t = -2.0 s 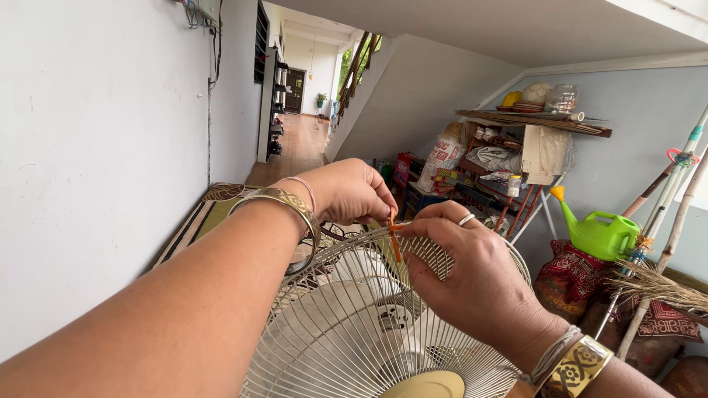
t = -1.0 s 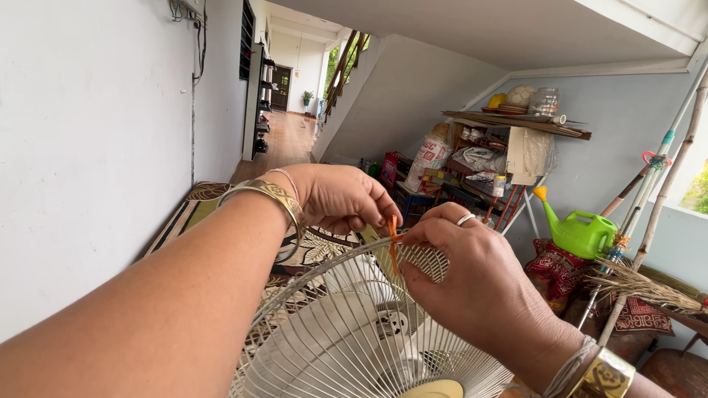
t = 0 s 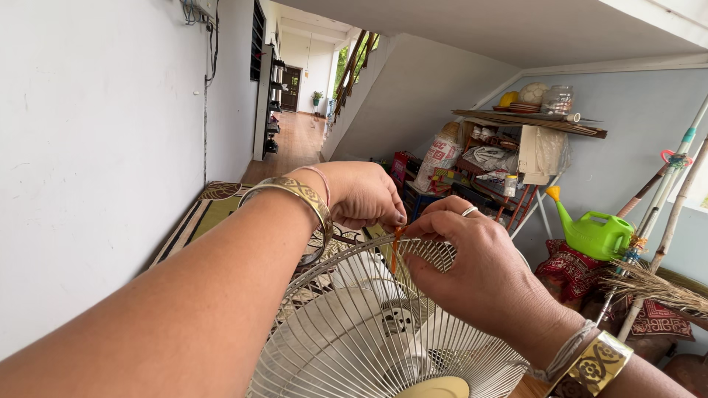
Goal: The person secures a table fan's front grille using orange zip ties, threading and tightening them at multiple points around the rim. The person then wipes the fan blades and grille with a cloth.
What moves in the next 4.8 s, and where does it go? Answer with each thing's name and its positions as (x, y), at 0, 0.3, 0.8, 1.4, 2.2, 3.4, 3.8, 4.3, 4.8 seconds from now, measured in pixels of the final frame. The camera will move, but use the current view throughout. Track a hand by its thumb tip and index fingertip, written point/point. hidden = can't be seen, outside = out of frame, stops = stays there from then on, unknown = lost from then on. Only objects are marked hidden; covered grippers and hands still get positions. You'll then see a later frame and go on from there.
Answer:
orange zip tie: (396, 238) (399, 238) (388, 234) (379, 232) (373, 237) (382, 231) stops
left hand: (399, 224)/(401, 227) (404, 220)/(398, 226) (397, 214)/(386, 217) (378, 222)/(368, 223) (376, 225)/(361, 229) (386, 266)/(368, 263) (397, 263)/(368, 236) (387, 256)/(367, 240) (385, 267)/(363, 254)
right hand: (410, 265)/(415, 235) (412, 270)/(418, 239) (413, 230)/(410, 209) (399, 221)/(392, 214) (384, 229)/(380, 215) (375, 214)/(377, 229) (371, 211)/(374, 229) (382, 213)/(377, 219) (379, 214)/(374, 214)

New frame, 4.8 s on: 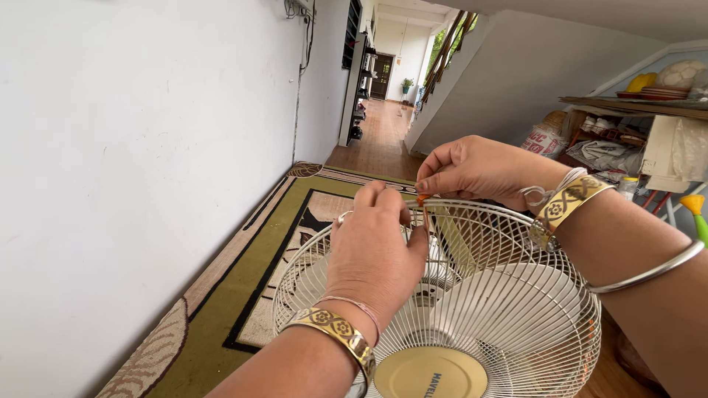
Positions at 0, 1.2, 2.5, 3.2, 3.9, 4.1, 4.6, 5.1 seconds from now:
left hand: (420, 236)/(401, 223) (427, 247)/(412, 227) (440, 250)/(426, 212) (426, 237)/(409, 203) (437, 232)/(420, 212) (438, 243)/(421, 223) (439, 241)/(418, 212) (424, 226)/(417, 213)
right hand: (422, 189)/(420, 190) (432, 197)/(415, 190) (422, 185)/(410, 189) (423, 185)/(410, 185) (422, 187)/(411, 187) (422, 191)/(412, 191) (422, 190)/(409, 191) (437, 198)/(423, 192)

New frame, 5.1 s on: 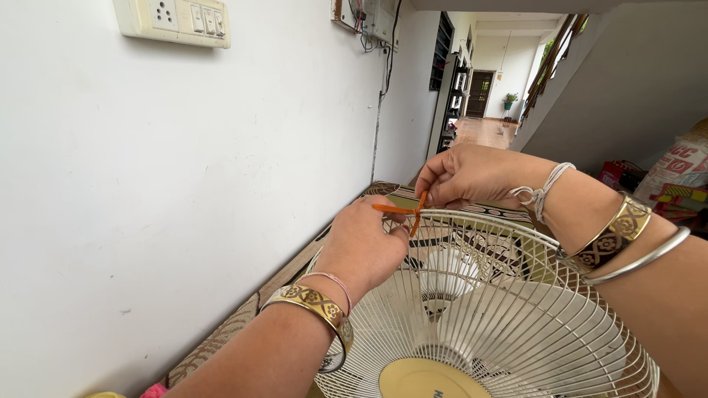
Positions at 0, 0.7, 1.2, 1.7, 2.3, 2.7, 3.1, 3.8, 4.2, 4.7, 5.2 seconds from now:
left hand: (401, 230)/(402, 219) (418, 251)/(397, 215) (415, 238)/(405, 204) (413, 233)/(415, 221) (415, 238)/(410, 216) (415, 235)/(406, 224) (417, 243)/(409, 214) (416, 244)/(401, 221) (410, 242)/(401, 215) (403, 233)/(394, 222) (391, 205)/(380, 216)
right hand: (429, 207)/(420, 201) (428, 197)/(418, 198) (426, 199)/(418, 200) (427, 195)/(418, 191) (431, 193)/(420, 195) (431, 198)/(425, 198) (432, 192)/(427, 194) (437, 195)/(430, 197) (430, 194)/(418, 190) (424, 209)/(423, 210) (423, 186)/(429, 206)

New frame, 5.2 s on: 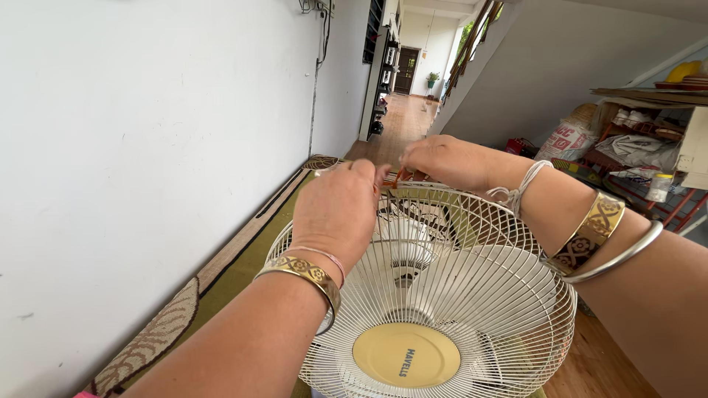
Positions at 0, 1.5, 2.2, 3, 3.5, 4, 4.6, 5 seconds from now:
orange zip tie: (398, 177) (401, 173) (400, 171) (404, 176) (411, 163) (405, 164) (401, 174) (397, 174)
left hand: (379, 176)/(365, 187) (390, 143)/(388, 166) (387, 170)/(390, 163) (392, 149)/(394, 153) (386, 117)/(383, 128) (377, 179)/(377, 180) (386, 171)/(381, 168) (383, 176)/(379, 178)
right hand: (404, 157)/(407, 178) (413, 158)/(418, 157) (407, 152)/(401, 148) (413, 156)/(411, 148) (408, 169)/(403, 167) (401, 169)/(390, 169) (403, 171)/(406, 165) (403, 171)/(403, 162)

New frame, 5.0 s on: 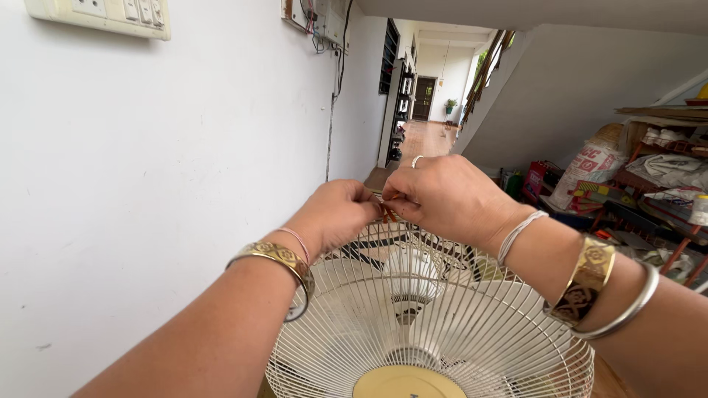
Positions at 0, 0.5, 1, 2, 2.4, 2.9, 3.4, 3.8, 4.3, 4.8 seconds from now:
orange zip tie: (386, 211) (390, 212) (386, 208) (373, 209) (392, 202) (467, 234) (556, 273) stops
white wire fan grille with yellow hub: (418, 326) (418, 326) (418, 326) (418, 326) (418, 326) (418, 326) (360, 338) (371, 334) (388, 334) (393, 338)
left hand: (377, 211)/(375, 212) (386, 211)/(390, 205) (381, 201)/(380, 195) (336, 189)/(338, 200) (377, 176)/(368, 189) (380, 188)/(381, 193) (290, 294)/(267, 268) (295, 353)/(259, 280) (348, 294)/(348, 216) (403, 288)/(408, 213)
right hand: (394, 207)/(394, 198) (397, 208)/(405, 200) (396, 195)/(399, 190) (384, 216)/(402, 219) (385, 201)/(406, 223) (393, 223)/(411, 244) (427, 236)/(462, 207) (426, 241)/(467, 209) (552, 305)/(571, 302) (538, 285)/(560, 248)

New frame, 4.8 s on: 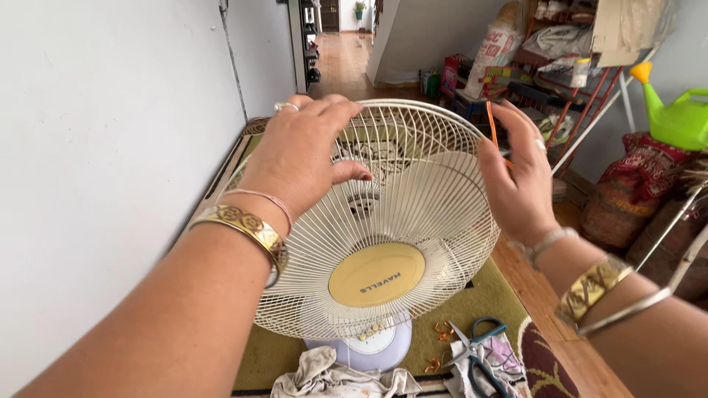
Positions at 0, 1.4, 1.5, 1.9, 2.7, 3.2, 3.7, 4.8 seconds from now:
white wire fan grille with yellow hub: (368, 229) (371, 262) (371, 262) (371, 262) (368, 232) (371, 224) (378, 231) (375, 235)
orange zip tie: hidden outside outside (224, 389) (343, 86) (264, 84) (328, 82) (216, 112)
left hand: (369, 179)/(358, 104) outside outside outside (324, 116)/(316, 90) (306, 117)/(263, 139) (312, 108)/(300, 114) (254, 135)/(234, 156)
right hand: (482, 147)/(496, 110) outside/(324, 394) outside outside/(317, 390) (482, 139)/(517, 112) (477, 120)/(471, 105) (412, 99)/(410, 94) (510, 155)/(546, 114)

